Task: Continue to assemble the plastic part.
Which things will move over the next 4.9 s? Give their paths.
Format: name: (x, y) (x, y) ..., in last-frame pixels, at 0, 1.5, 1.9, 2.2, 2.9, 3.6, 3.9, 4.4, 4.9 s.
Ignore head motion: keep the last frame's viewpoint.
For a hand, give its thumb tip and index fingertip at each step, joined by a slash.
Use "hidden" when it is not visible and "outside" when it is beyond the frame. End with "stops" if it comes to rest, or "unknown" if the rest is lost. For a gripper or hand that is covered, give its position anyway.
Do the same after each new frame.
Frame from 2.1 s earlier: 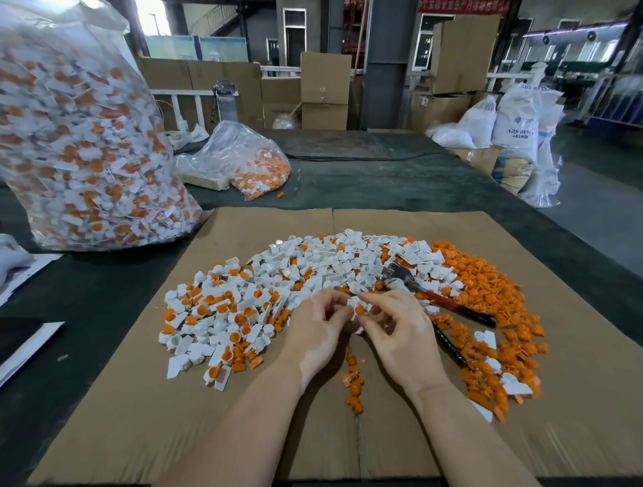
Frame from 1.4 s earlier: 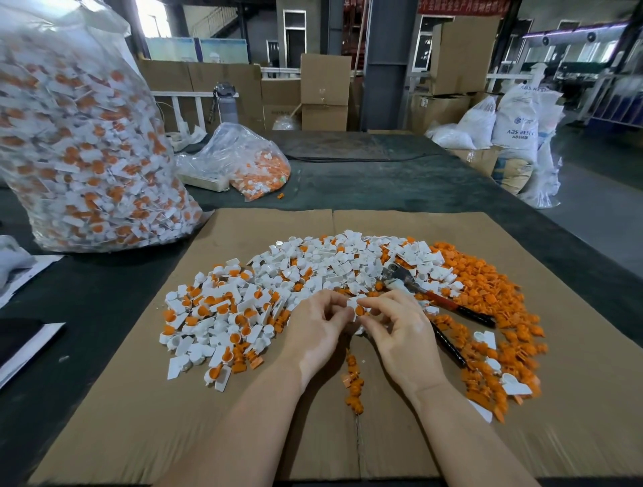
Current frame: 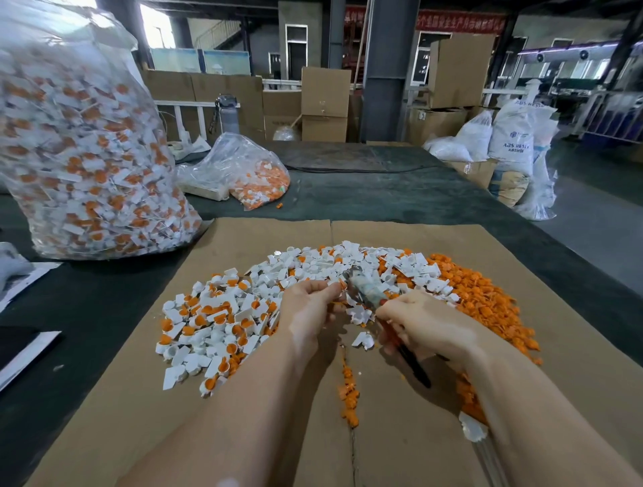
pliers with red and black handles: (382, 313) (409, 315) (409, 316) (417, 308) stops
white plastic clip with orange insert: (342, 285) (346, 298) (348, 301) (356, 307) hidden hidden hidden hidden hidden
left hand: (339, 286)/(338, 290) (342, 290)/(346, 284) (344, 295)/(350, 287) (353, 299)/(359, 296) (241, 270)/(250, 264) (346, 309)/(364, 290) (355, 312)/(358, 306) (357, 317)/(351, 304) (349, 307)/(348, 308)
right hand: (377, 312)/(388, 332) (389, 315)/(425, 301) (391, 317)/(425, 301) (369, 316)/(360, 301) (413, 309)/(406, 303) (402, 314)/(387, 305) (375, 319)/(377, 319) (401, 303)/(390, 294) (371, 306)/(368, 303)

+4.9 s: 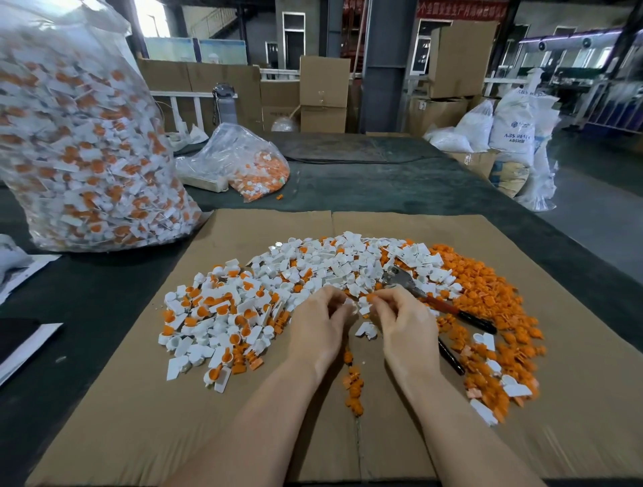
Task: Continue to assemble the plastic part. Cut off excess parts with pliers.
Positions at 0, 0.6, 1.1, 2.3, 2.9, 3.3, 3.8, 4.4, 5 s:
pliers with red and black handles: (420, 297) (420, 297) (420, 297) (420, 297) (420, 297) (420, 297) (415, 298) (394, 283) (379, 308)
white plastic clip with orange insert: (351, 302) (357, 305) (355, 306) (355, 304) (356, 303) (356, 303) (357, 302) (341, 276) (330, 275)
left hand: (352, 297)/(351, 299) (355, 300)/(357, 303) (354, 300)/(356, 302) (362, 301)/(360, 295) (360, 302)/(360, 293) (359, 302)/(361, 293) (359, 301)/(359, 293) (345, 277)/(338, 272) (333, 276)/(329, 275)
right hand: (374, 296)/(371, 293) (365, 306)/(371, 315) (360, 307)/(365, 313) (361, 312)/(358, 295) (362, 313)/(359, 298) (361, 313)/(359, 297) (412, 302)/(430, 288) (387, 284)/(396, 303) (374, 300)/(383, 317)

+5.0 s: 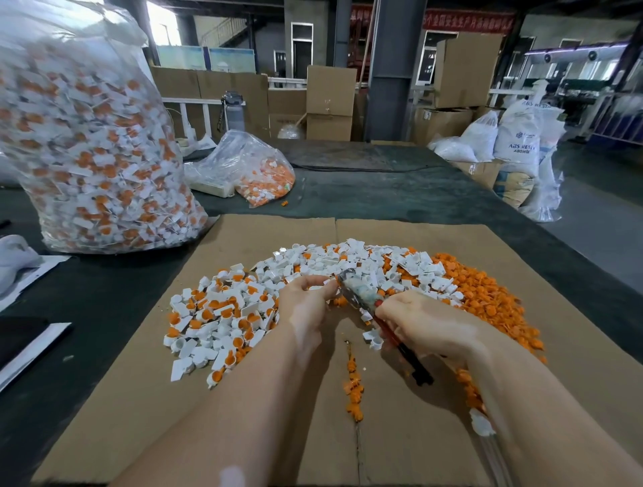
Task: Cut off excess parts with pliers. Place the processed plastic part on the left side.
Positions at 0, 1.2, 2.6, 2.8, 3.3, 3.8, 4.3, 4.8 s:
pliers with red and black handles: (380, 314) (409, 308) (415, 300) stops
white plastic clip with orange insert: (333, 281) (339, 302) (340, 303) (308, 278) hidden hidden hidden hidden
left hand: (335, 282)/(332, 282) (330, 299)/(340, 289) (340, 304)/(348, 292) (305, 275)/(306, 268) (268, 274)/(266, 259) (334, 302)/(350, 278) (354, 305)/(355, 288) (345, 302)/(357, 301)
right hand: (376, 307)/(384, 323) (396, 305)/(424, 289) (380, 310)/(376, 308) (392, 310)/(386, 306) (398, 317)/(387, 308) (395, 318)/(385, 312) (383, 317)/(373, 309) (382, 315)/(373, 310)

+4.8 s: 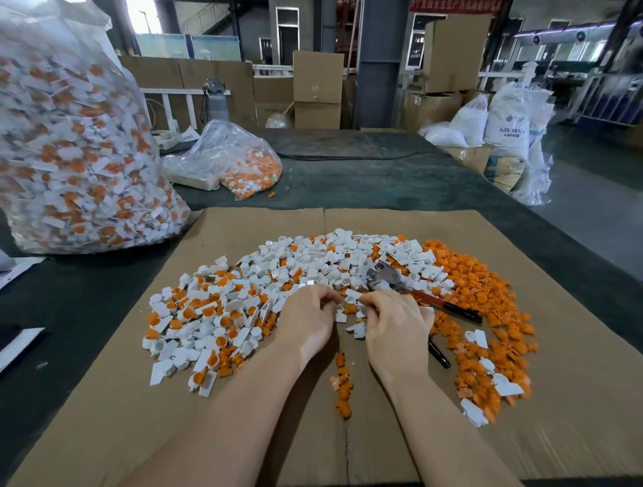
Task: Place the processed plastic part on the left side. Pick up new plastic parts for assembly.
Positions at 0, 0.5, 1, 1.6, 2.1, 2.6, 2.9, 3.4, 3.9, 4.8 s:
left hand: (333, 295)/(345, 294) (351, 299)/(352, 292) (352, 294)/(363, 293) (358, 310)/(355, 308) (343, 299)/(344, 300) (347, 305)/(347, 310) (338, 300)/(342, 302) (335, 301)/(344, 292) (342, 300)/(345, 296) (338, 288)/(338, 287)
right hand: (371, 307)/(362, 302) (371, 307)/(361, 302) (365, 304)/(360, 299) (371, 300)/(364, 296) (359, 302)/(355, 293) (353, 314)/(356, 318) (357, 302)/(351, 296) (348, 312)/(343, 299) (348, 313)/(342, 299) (397, 292)/(423, 283)

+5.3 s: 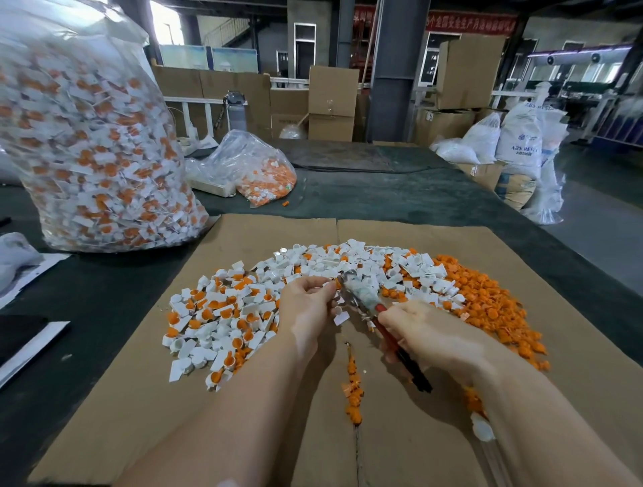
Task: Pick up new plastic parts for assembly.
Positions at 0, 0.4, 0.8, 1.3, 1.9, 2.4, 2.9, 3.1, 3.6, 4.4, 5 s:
pliers with red and black handles: (381, 313) (379, 317) (376, 316) (403, 310) (414, 304) stops
white plastic clip with orange insert: (337, 284) (336, 285) (335, 288) (342, 305) (347, 314) (345, 312) hidden hidden hidden hidden hidden
left hand: (332, 282)/(333, 283) (331, 286)/(333, 285) (329, 286)/(332, 285) (334, 302)/(345, 291) (339, 305)/(342, 293) (336, 304)/(344, 295) (243, 283)/(254, 271) (262, 273)/(267, 263) (354, 305)/(369, 290) (353, 306)/(356, 301) (353, 314)/(352, 295)
right hand: (377, 314)/(382, 340) (366, 304)/(378, 335) (364, 308)/(375, 329) (391, 309)/(419, 298) (358, 326)/(353, 320) (372, 321)/(368, 316) (395, 332)/(388, 322) (395, 336)/(389, 324) (390, 322)/(373, 299) (371, 317)/(365, 301) (373, 308)/(361, 279)

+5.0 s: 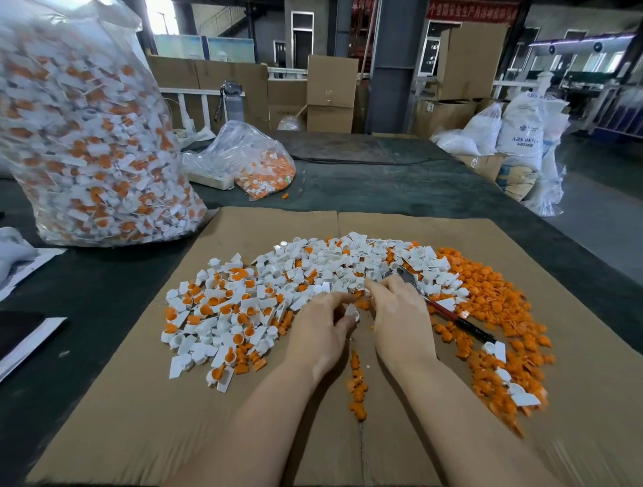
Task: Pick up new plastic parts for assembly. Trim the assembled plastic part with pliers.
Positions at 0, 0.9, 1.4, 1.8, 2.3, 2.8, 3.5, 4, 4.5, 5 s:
pliers with red and black handles: (422, 296) (422, 296) (422, 296) (422, 296) (422, 296) (422, 296) (420, 305) (399, 309) (391, 323) (390, 322)
white plastic clip with orange insert: (352, 312) (355, 307) (361, 312) (362, 311) (354, 307) (355, 307) (357, 301) (348, 277) (344, 284) (340, 282)
left hand: (356, 308)/(355, 289) (355, 305)/(356, 304) (363, 310)/(364, 312) (361, 310)/(362, 313) (353, 305)/(360, 296) (358, 304)/(361, 298) (361, 299)/(361, 295) (348, 279)/(349, 275) (342, 286)/(341, 282) (338, 282)/(337, 279)
right hand: (376, 302)/(363, 272) (370, 311)/(366, 303) (367, 319)/(365, 319) (366, 316)/(369, 312) (358, 314)/(356, 288) (361, 312)/(355, 294) (405, 315)/(429, 305) (388, 297)/(396, 323) (384, 317)/(392, 339) (368, 307)/(385, 330)

